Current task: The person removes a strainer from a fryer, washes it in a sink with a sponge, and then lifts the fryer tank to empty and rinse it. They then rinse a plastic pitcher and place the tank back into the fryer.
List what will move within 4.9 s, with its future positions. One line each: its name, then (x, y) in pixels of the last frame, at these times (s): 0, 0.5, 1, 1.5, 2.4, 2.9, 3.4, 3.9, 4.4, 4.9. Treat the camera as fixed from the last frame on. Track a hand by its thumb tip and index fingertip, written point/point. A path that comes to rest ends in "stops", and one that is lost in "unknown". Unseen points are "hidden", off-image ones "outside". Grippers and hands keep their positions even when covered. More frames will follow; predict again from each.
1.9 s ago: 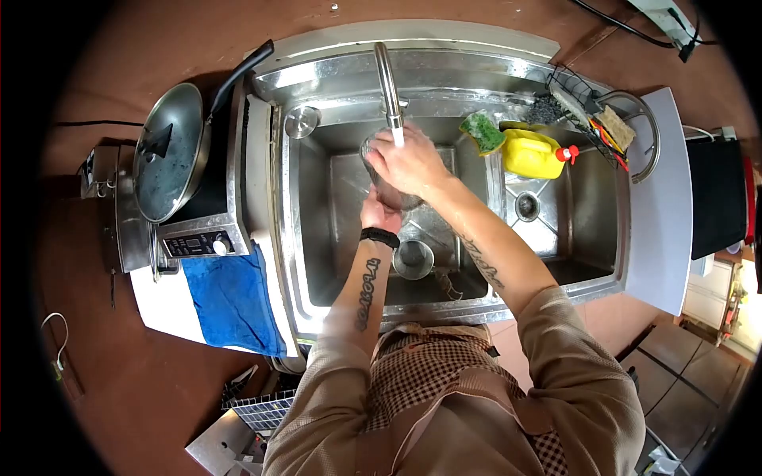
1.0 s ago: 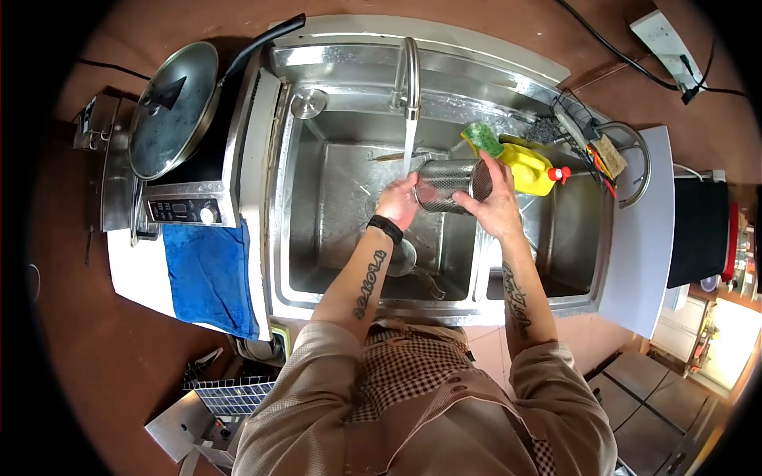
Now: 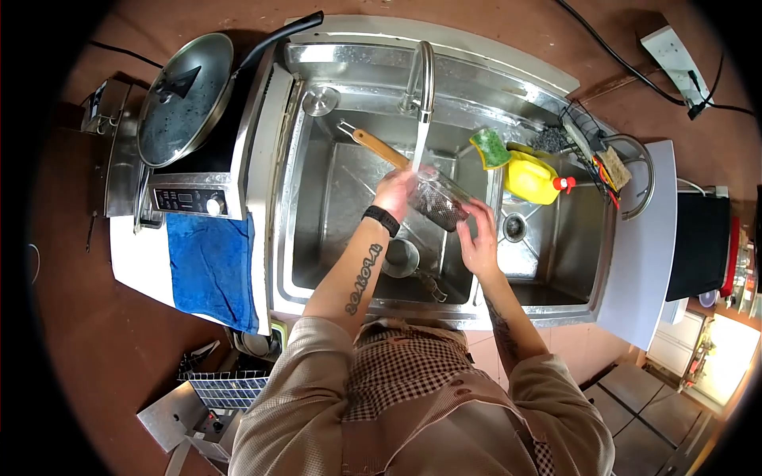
perforated steel strainer with wooden handle: (438, 199) (406, 194) (390, 178) (403, 174) (424, 176) (418, 164) (391, 161) (399, 190) (456, 160) (386, 141)
left hand: (416, 163)/(425, 167) (401, 196)/(402, 187) (401, 216)/(413, 206) (409, 222)/(419, 211) (406, 215)/(396, 193) (415, 153)/(388, 130) (414, 184)/(363, 145) (412, 221)/(379, 162) (460, 196)/(433, 129) (401, 153)/(370, 129)
right hand: (460, 222)/(469, 207) (389, 146)/(386, 152) (385, 139)/(379, 147) (391, 137)/(392, 136) (423, 174)/(423, 130) (428, 155)/(425, 120) (419, 148)/(411, 137) (396, 155)/(386, 159) (484, 134)/(468, 131) (415, 103)/(404, 125)

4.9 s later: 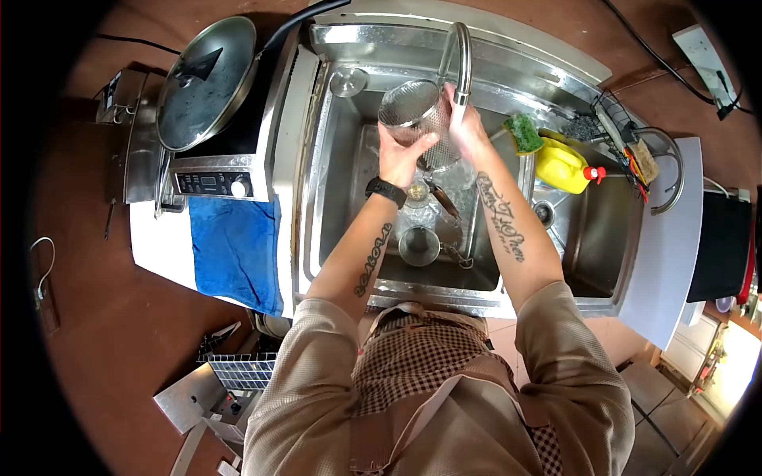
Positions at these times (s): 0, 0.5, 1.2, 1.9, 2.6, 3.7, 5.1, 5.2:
perforated steel strainer with wooden handle: (420, 123) (458, 135) (474, 143) (446, 168) (470, 271) outside hidden hidden
left hand: (437, 135)/(403, 110) (427, 125)/(426, 112) (424, 136)/(441, 133) (420, 186)/(420, 168) (368, 247)/(365, 235) outside (336, 418)/(335, 415) (326, 402)/(325, 399)
right hand: (451, 84)/(438, 107) (501, 128)/(480, 117) (489, 128)/(484, 108) (451, 187)/(441, 130) (588, 209)/(580, 185) (383, 346)/(382, 331) (450, 305)/(460, 283) (458, 268)/(462, 256)

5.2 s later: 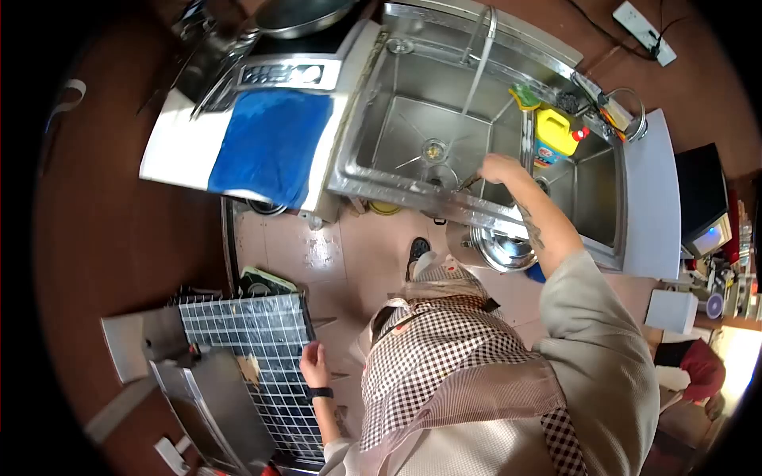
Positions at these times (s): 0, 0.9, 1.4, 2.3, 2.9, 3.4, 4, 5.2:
fine mesh strainer with wooden handle: (439, 178) (466, 116) (445, 164) (434, 139) (429, 138) (439, 149) (522, 130) (525, 146)
gray scouring cloth: (586, 89) (586, 89) (586, 89) (570, 157) (572, 140) (554, 177) (544, 127) (550, 130)
left hand: (320, 345)/(319, 343) (449, 103)/(453, 114) (472, 119)/(471, 121) (445, 141)/(441, 140) (452, 145)/(447, 143) (452, 144)/(453, 141) (518, 156)/(516, 153) (518, 151)/(519, 148)
right hand: (483, 174)/(484, 168) (489, 156)/(498, 152) (464, 142)/(470, 130) (578, 158)/(579, 158) (587, 128)/(579, 135) (564, 166)/(564, 166) (545, 132)/(547, 120) (546, 131)/(549, 120)

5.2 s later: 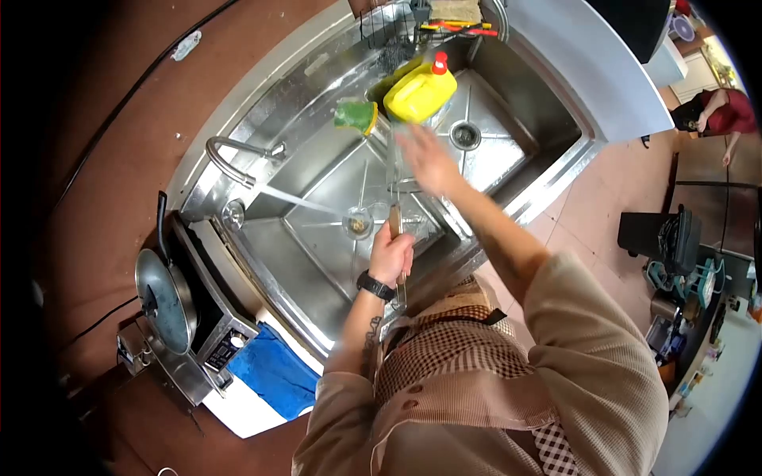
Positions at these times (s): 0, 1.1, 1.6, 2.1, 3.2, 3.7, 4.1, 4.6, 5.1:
fine mesh strainer with wooden handle: (411, 157) (409, 153) (404, 156) (394, 155) (339, 142) (331, 147) (361, 141) (340, 142) (346, 125)
gray scouring cloth: (412, 143) (417, 166) (417, 143) (419, 158) (357, 172) (372, 162) (415, 141) (365, 134) (350, 184)
left hand: (410, 237)/(407, 231) (400, 233)/(394, 218) (392, 217)/(391, 220) (406, 220)/(410, 230) (376, 212)/(379, 227) (385, 226)/(397, 234) (404, 237)/(402, 238) (378, 236)/(374, 239) (378, 237)/(371, 237)
right hand: (409, 163)/(399, 143) (411, 180)/(404, 154) (413, 139)/(416, 117) (422, 152)/(422, 134) (380, 211)/(353, 182) (371, 181)/(379, 168) (403, 163)/(400, 145) (382, 153)/(356, 133) (349, 180)/(340, 182)

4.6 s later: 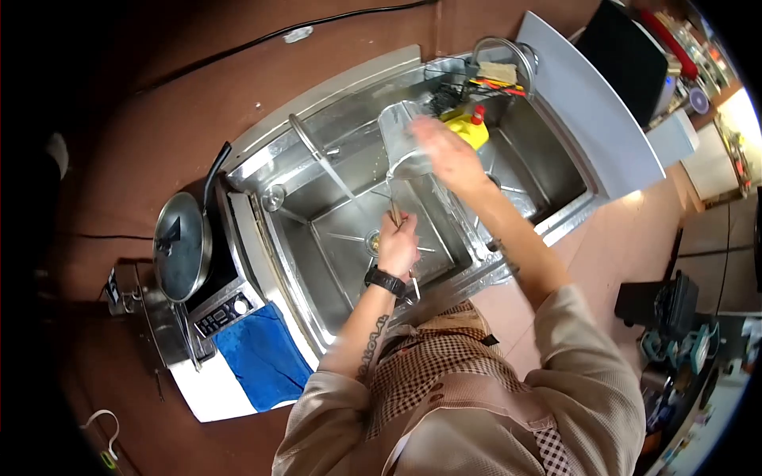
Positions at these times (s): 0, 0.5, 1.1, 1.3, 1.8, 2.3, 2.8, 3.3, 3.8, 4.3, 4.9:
fine mesh strainer with wooden handle: (405, 139) (411, 131) (418, 153) (400, 157) (383, 175) (387, 184) (416, 206) (421, 194) (415, 195) (402, 185) (410, 179)
gray scouring cloth: (423, 140) (398, 181) (403, 196) (406, 202) (414, 201) (412, 175) (431, 168) (457, 164) (417, 183) (409, 171) (402, 205)
left hand: (416, 217)/(411, 221) (414, 222)/(408, 221) (402, 228)/(387, 212) (406, 233)/(390, 216) (404, 246)/(387, 232) (403, 259)/(389, 244) (392, 278)/(385, 263) (391, 273)/(384, 260) (407, 260)/(397, 256) (422, 247)/(420, 247) (416, 247)/(409, 245)
right hand: (434, 154)/(421, 133) (402, 173)/(392, 176) (400, 196)/(400, 193) (408, 187)/(402, 188) (411, 200)/(411, 187) (412, 187)/(404, 168) (423, 157)/(414, 167) (446, 165)/(440, 159) (416, 175)/(426, 170) (415, 180)/(402, 160) (411, 219)/(403, 194)

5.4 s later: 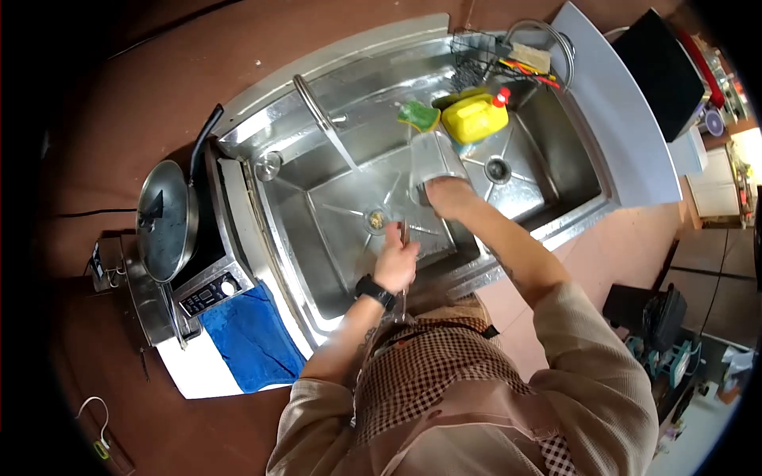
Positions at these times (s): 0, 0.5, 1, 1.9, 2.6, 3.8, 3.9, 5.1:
fine mesh strainer with wooden handle: (435, 164) (422, 149) (434, 124) (445, 121) (429, 136) (450, 143) (456, 150) (418, 185)
gray scouring cloth: (429, 188) (414, 181) (439, 147) (448, 156) (438, 177) (469, 178) (479, 175) (418, 153)
left hand: (413, 238)/(404, 224) (406, 229)/(397, 214) (415, 214)/(414, 204) (435, 227)/(427, 222) (425, 214)/(416, 205) (429, 235)/(427, 229) (436, 240)/(432, 235) (382, 246)/(372, 237)
right hand: (432, 212)/(424, 184) (412, 194)/(408, 170) (454, 142)/(438, 126) (443, 153)/(440, 137) (443, 180)/(440, 167) (500, 152)/(471, 138) (494, 145)/(466, 133) (417, 150)/(418, 139)

